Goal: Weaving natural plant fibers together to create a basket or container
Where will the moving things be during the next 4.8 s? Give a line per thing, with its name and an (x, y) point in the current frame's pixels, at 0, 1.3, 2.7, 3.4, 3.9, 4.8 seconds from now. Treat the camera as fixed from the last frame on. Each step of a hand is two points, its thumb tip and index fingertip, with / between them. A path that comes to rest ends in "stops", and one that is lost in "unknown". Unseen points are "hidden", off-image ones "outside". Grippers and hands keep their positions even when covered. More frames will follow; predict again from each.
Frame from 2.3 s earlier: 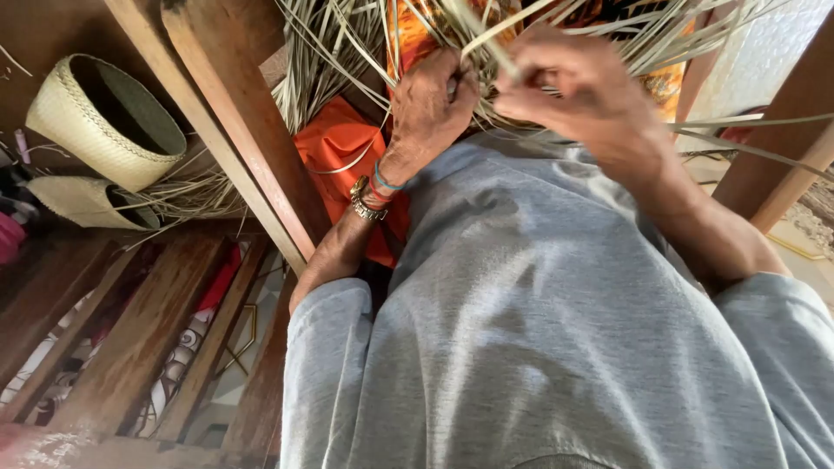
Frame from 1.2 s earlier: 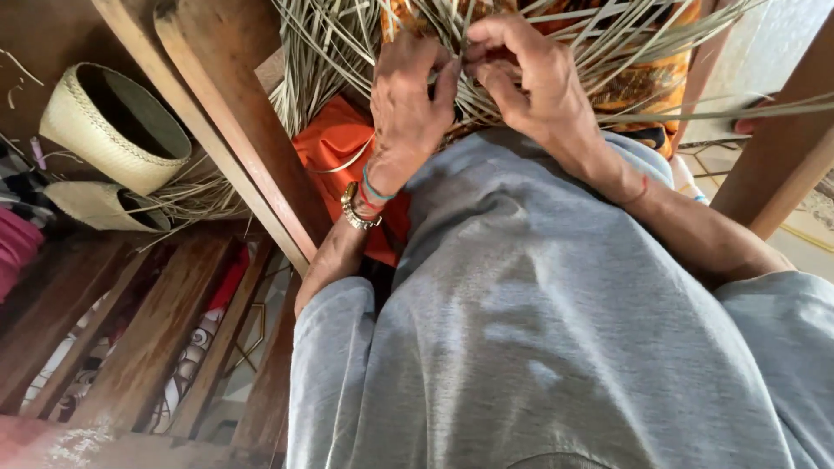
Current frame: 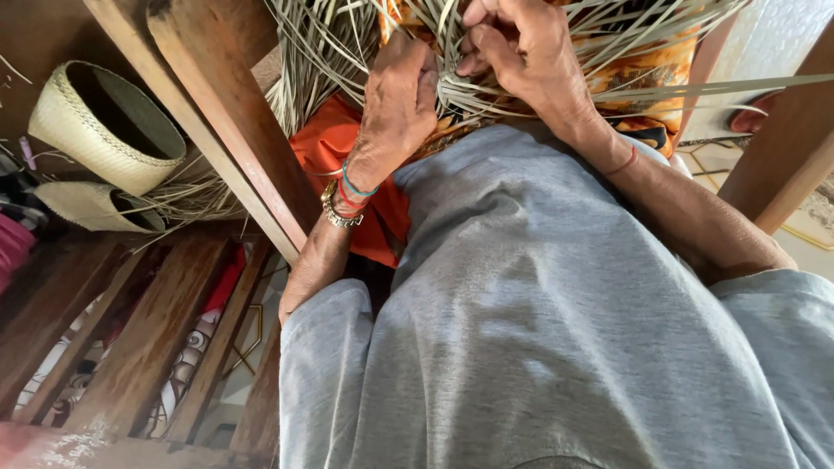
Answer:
partly woven basket base with long fiber strips: (451, 76) (445, 92) (460, 104) (456, 97) (467, 95) (461, 89)
left hand: (419, 78)/(423, 74) (426, 80)/(434, 87) (449, 104)/(442, 105) (441, 92)/(442, 97) (457, 96)/(453, 87) (444, 84)/(441, 83)
right hand: (477, 28)/(472, 29) (450, 111)/(452, 116) (451, 63)/(470, 94) (469, 105)/(477, 131) (492, 55)/(479, 60) (458, 114)/(469, 102)

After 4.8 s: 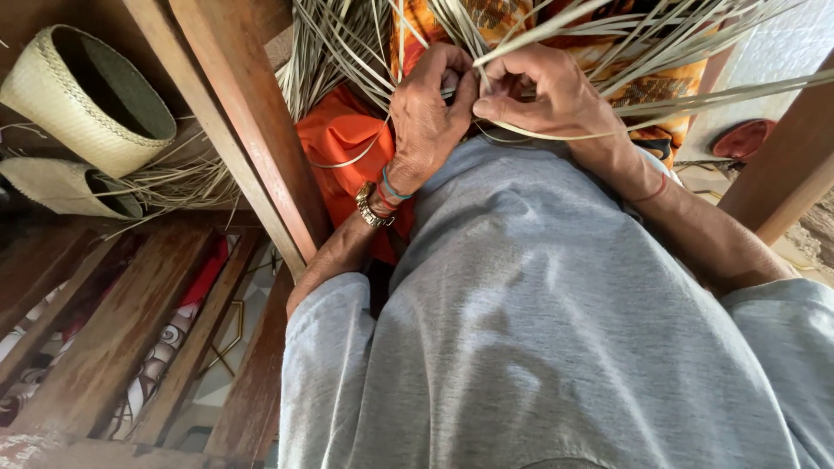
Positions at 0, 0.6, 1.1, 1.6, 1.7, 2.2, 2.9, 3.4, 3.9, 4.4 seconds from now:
partly woven basket base with long fiber strips: (481, 81) (489, 71) (479, 78) (474, 81) (468, 81) (459, 84) (479, 82) (474, 91) (472, 96) (464, 93)
left hand: (463, 76)/(461, 74) (491, 127)/(496, 120) (472, 60)/(451, 56) (461, 76)/(450, 80) (454, 78)/(447, 80) (430, 83)/(444, 85) (482, 58)/(455, 58) (456, 80)/(446, 90) (460, 87)/(446, 95) (462, 85)/(448, 95)
right hand: (477, 106)/(489, 95) (529, 55)/(535, 63) (571, 43)/(572, 37) (499, 99)/(478, 69) (492, 102)/(473, 73) (481, 102)/(460, 71) (492, 130)/(468, 116) (496, 144)/(467, 121) (500, 146)/(484, 128) (445, 137)/(429, 124)

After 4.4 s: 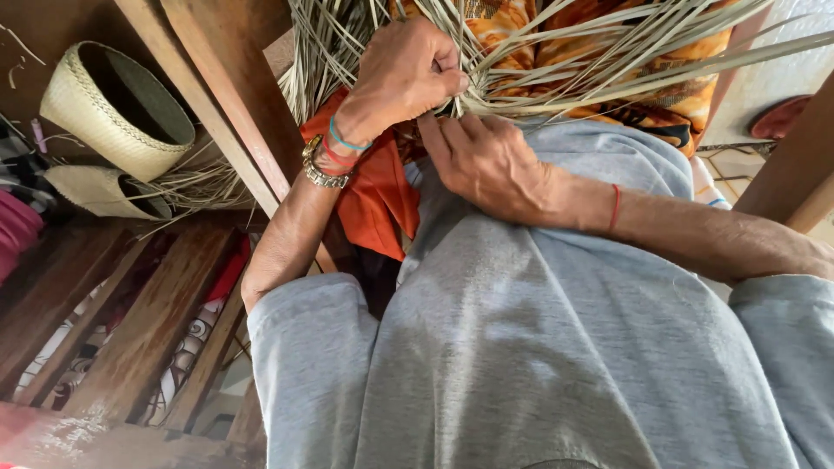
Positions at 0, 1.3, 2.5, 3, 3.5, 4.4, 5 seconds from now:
left hand: (468, 80)/(454, 90) (477, 78)/(447, 98) (460, 84)/(442, 96) (463, 85)/(448, 98) (458, 89)/(445, 104) (437, 88)/(457, 88) (457, 94)/(456, 99)
right hand: (449, 134)/(433, 122) (436, 166)/(425, 173) (422, 165)/(409, 174) (423, 168)/(408, 178) (459, 150)/(433, 162) (467, 121)/(477, 116) (489, 112)/(519, 115)

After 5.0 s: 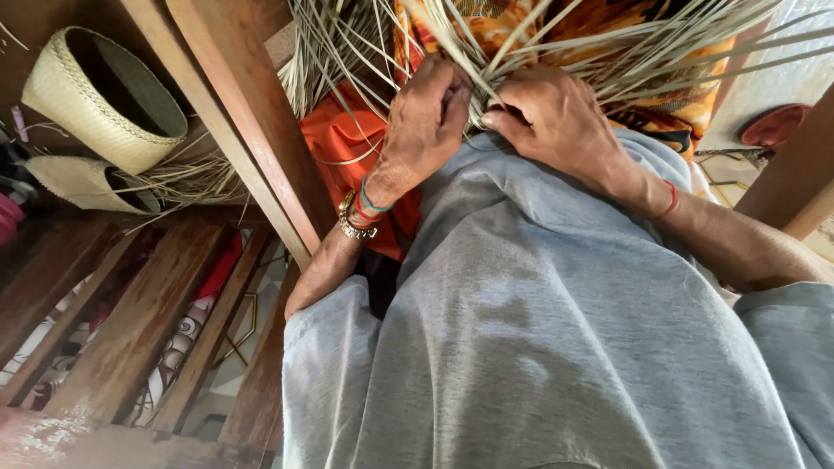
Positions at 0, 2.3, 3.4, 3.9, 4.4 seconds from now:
partly woven basket base with long fiber strips: (481, 94) (500, 89) (536, 50) (581, 70) (594, 14)
left hand: (458, 93)/(457, 98) (490, 92)/(481, 103) (503, 151)/(503, 141) outside unknown

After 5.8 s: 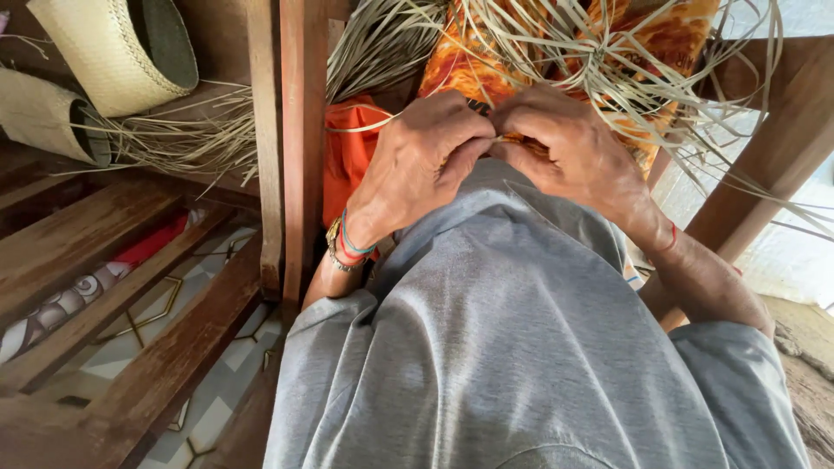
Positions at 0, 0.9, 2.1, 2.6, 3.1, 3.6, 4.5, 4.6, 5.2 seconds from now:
partly woven basket base with long fiber strips: (593, 63) (593, 63) (593, 63) (593, 63) (613, 47) (577, 100) (588, 94) (590, 93) (582, 107)
single pale fiber strip: (498, 138) (644, 95) (592, 87) (587, 101) hidden hidden hidden hidden hidden
left hand: (479, 132)/(486, 137) (596, 224)/(609, 127) unknown
right hand: (489, 145)/(498, 137) (711, 139)/(672, 141) (642, 161)/(649, 157) (657, 179)/(642, 176) (649, 27)/(638, 40) (601, 86)/(607, 98) unknown

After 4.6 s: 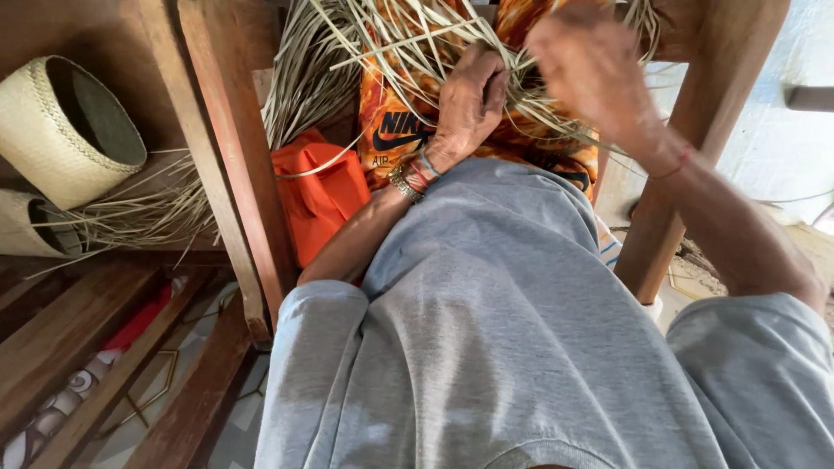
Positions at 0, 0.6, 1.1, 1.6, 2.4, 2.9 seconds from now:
partly woven basket base with long fiber strips: (513, 76) (509, 91) (516, 89) (516, 87) (504, 87) (507, 34)
left hand: (494, 77)/(501, 78) (489, 91)/(495, 89) (498, 84)/(504, 88) (509, 92)/(506, 84) (494, 72)/(497, 81) (495, 27)/(493, 39)
right hand: (544, 46)/(543, 51) (516, 94)/(518, 93) (534, 81)/(555, 99) (528, 83)/(526, 95) (520, 85)/(533, 107) (496, 87)/(506, 33)

